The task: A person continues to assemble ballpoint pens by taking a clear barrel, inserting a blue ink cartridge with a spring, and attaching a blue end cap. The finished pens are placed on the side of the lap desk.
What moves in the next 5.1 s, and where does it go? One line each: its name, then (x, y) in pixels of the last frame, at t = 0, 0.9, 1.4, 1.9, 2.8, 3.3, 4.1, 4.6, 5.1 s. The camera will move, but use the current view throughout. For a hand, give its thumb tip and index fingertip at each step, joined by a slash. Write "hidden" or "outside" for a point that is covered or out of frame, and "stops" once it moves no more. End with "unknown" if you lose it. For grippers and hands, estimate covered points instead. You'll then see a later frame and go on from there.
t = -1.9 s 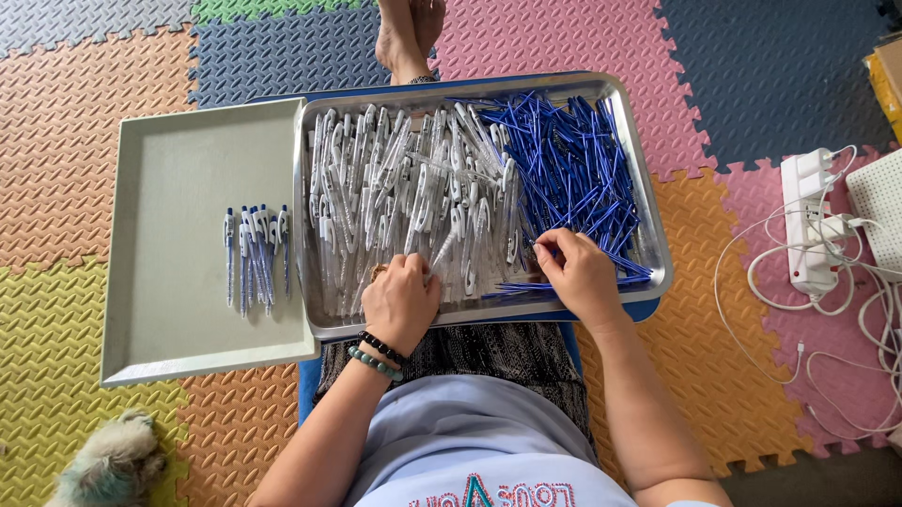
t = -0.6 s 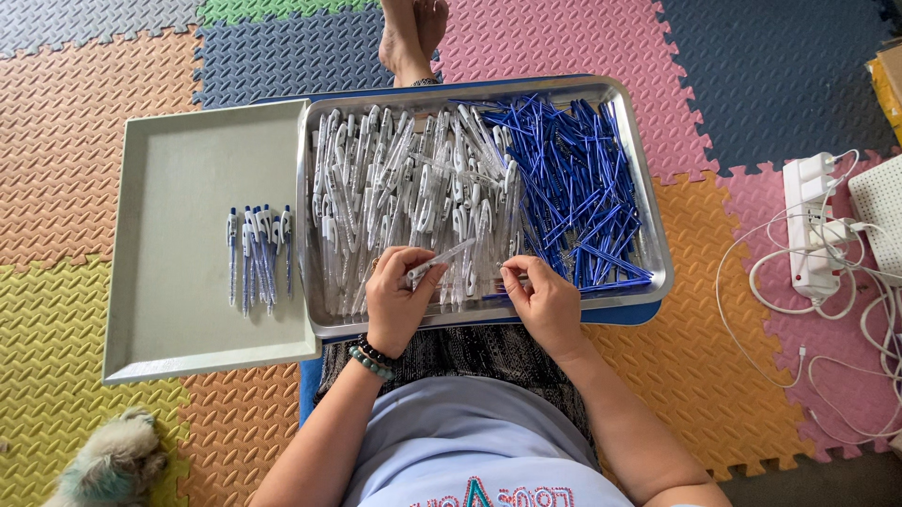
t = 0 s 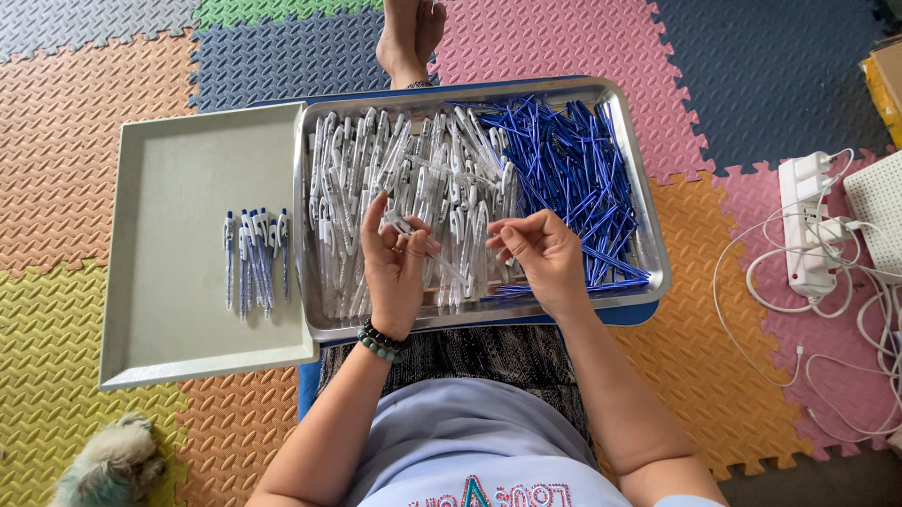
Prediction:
clear pen barrel with white clip: (419, 242) (459, 245) (480, 261) (469, 270) (441, 258) (457, 265) (441, 253) (462, 263) (479, 270)
blue ink cartridge: hidden hidden hidden hidden (520, 288) (531, 268) (527, 310) (546, 229) (508, 225)
left hand: (416, 234)/(383, 200) (460, 257)/(461, 232) (478, 274)/(481, 253) (473, 280)/(470, 253) (446, 274)/(438, 247) (468, 278)/(456, 255) (445, 274)/(437, 251) (465, 276)/(461, 255) (478, 281)/(480, 262)
right hand: (503, 230)/(508, 230) (495, 226)/(502, 213) (492, 240)/(499, 232) (472, 249)/(481, 239) (532, 288)/(532, 281) (541, 258)/(543, 253) (537, 306)/(538, 307) (567, 211)/(562, 206) (509, 209)/(509, 197)

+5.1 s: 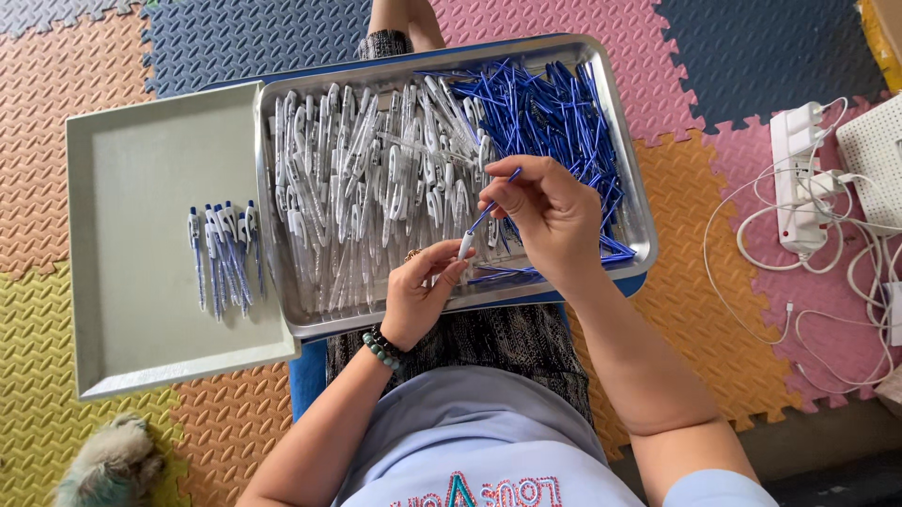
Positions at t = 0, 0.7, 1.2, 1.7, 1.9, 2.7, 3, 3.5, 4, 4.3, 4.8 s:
clear pen barrel with white clip: (464, 251) (466, 249) (457, 236) (458, 236) (459, 236) (451, 236) (459, 239) (464, 241) (463, 236) stops
blue end cap: hidden hidden hidden hidden hidden (470, 243) (481, 205) (479, 205) (475, 210) stops
right hand: (494, 185)/(493, 171) (471, 223)/(464, 221) (582, 219)/(587, 219) (551, 250)/(557, 242) (552, 247)/(558, 234) (468, 248)/(476, 231) (484, 194)/(497, 183) (480, 196)/(489, 183) (477, 199)/(478, 185) (477, 198)/(472, 186) (468, 204)/(469, 196)

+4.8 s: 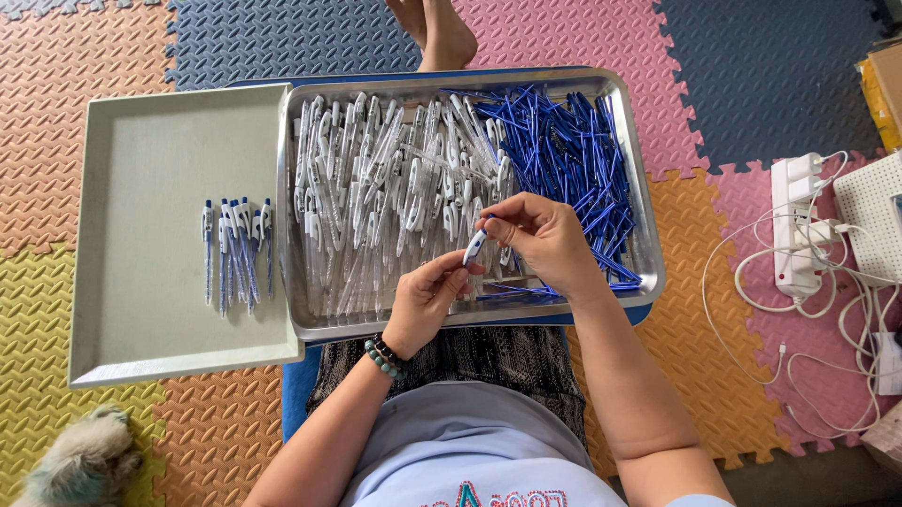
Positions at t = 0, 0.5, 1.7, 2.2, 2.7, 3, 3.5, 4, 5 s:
clear pen barrel with white clip: (474, 249) (474, 248) (473, 253) (474, 252) (314, 201) (229, 239) hidden hidden hidden
left hand: (464, 271)/(472, 252) (463, 270)/(472, 251) (464, 270)/(470, 253) (465, 269)/(471, 254) (316, 222)/(308, 203) (242, 245)/(229, 232) (435, 260)/(433, 246) (457, 279)/(444, 254) (482, 284)/(487, 260)
right hand: (482, 221)/(483, 214) (495, 219)/(490, 215) (484, 224)/(489, 231) (487, 223)/(492, 229) (563, 241)/(564, 234) (566, 259)/(566, 254) (505, 272)/(511, 266) (519, 272)/(526, 266) (520, 222)/(525, 209)

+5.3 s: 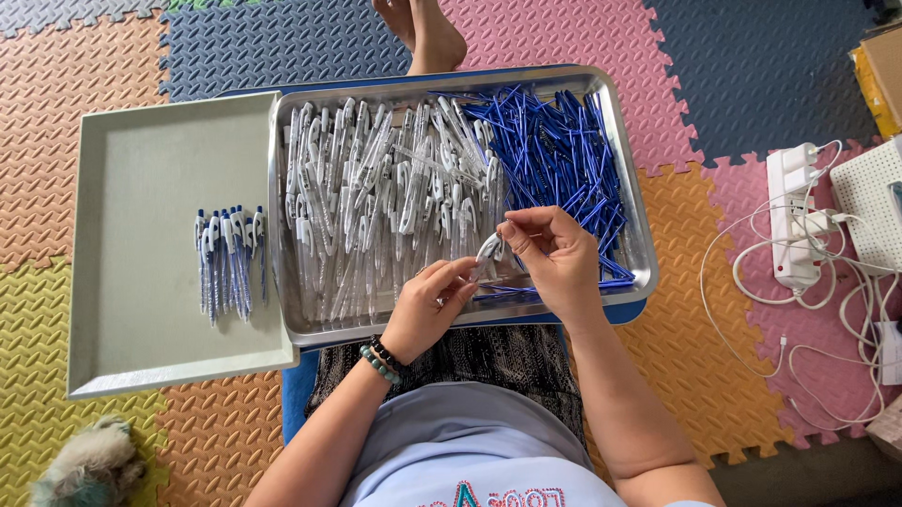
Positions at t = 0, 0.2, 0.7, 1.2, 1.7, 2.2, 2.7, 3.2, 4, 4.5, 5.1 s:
clear pen barrel with white clip: (481, 256) (481, 257) (482, 257) (464, 243) (467, 243) (474, 247) (477, 251) (476, 252) (428, 249) (425, 249) (457, 256)
blue ink cartridge: hidden hidden hidden hidden (563, 242) (572, 219) (536, 196) (495, 226) hidden hidden hidden
left hand: (473, 286)/(477, 262) (473, 287)/(478, 262) (474, 287)/(478, 264) (467, 279)/(461, 256) (465, 278)/(460, 256) (465, 281)/(463, 259) (468, 284)/(467, 261) (468, 284)/(468, 261) (441, 266)/(422, 239) (428, 259)/(419, 239) (458, 279)/(456, 254)
right hand: (504, 229)/(507, 218) (506, 231)/(509, 223) (536, 230)/(537, 220) (587, 248)/(590, 241) (559, 235)/(555, 227) (544, 218)/(542, 209) (515, 212)/(520, 192) (506, 218)/(497, 186) (558, 268)/(558, 266) (546, 281)/(556, 267) (487, 249)/(471, 236)

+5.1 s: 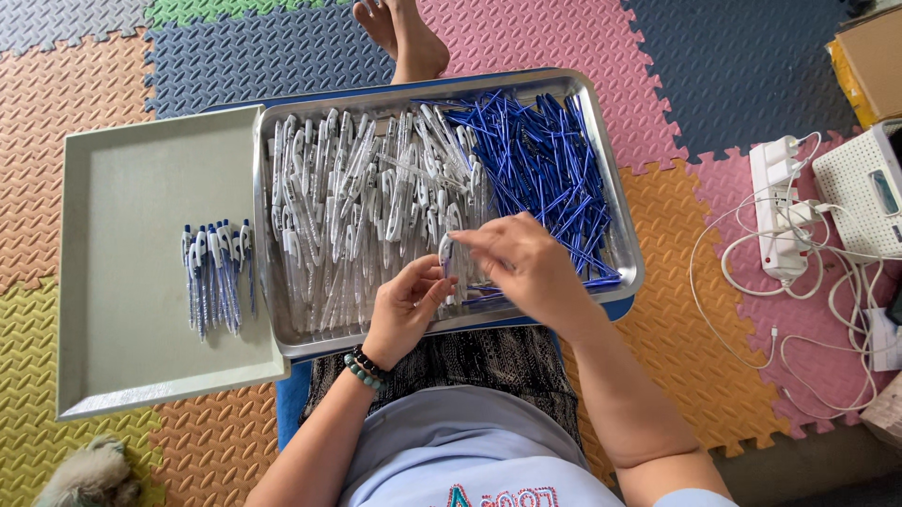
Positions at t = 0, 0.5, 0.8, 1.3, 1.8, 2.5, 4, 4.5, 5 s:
clear pen barrel with white clip: (445, 261) (448, 254) (450, 252) (458, 255) (463, 262) (465, 258) (458, 257) (458, 258) (414, 241)
left hand: (447, 283)/(444, 259) (447, 281)/(441, 259) (447, 281)/(441, 259) (448, 281)/(445, 260) (453, 286)/(454, 266) (452, 286)/(455, 266) (445, 282)/(452, 263) (446, 280)/(451, 261) (416, 275)/(420, 255)
right hand: (473, 253)/(456, 240) (530, 278)/(541, 276) (522, 264)/(536, 256) (523, 261)/(518, 241) (493, 225)/(502, 192) (484, 233)/(484, 207) (482, 237)/(476, 233) (482, 235)/(476, 237) (526, 238)/(525, 233)

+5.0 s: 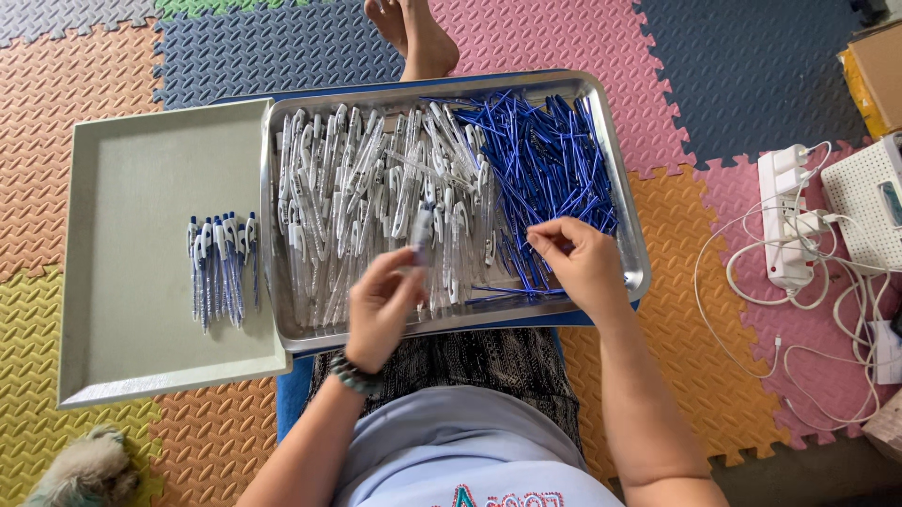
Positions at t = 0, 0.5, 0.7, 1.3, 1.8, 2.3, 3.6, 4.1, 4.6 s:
clear pen barrel with white clip: (420, 239) (189, 263) (175, 260) (142, 306) stops
clear pen barrel with white clip: hidden hidden hidden hidden (441, 252) (439, 263) (483, 265) (444, 245) (436, 249)
left hand: (420, 273)/(424, 253) (192, 285)/(177, 272) (212, 270)/(184, 258) (464, 266)/(441, 248) (444, 254)/(422, 236) (435, 259)/(425, 255) (465, 289)/(470, 268) (449, 270)/(450, 251) (440, 274)/(445, 264)
right hand: (531, 238)/(531, 234) (551, 274)/(561, 274) (550, 274)/(556, 266) (554, 267)/(559, 264) (527, 260)/(531, 255) (498, 257)/(504, 255) (521, 237)/(523, 223) (582, 228)/(585, 222) (603, 263)/(608, 261)

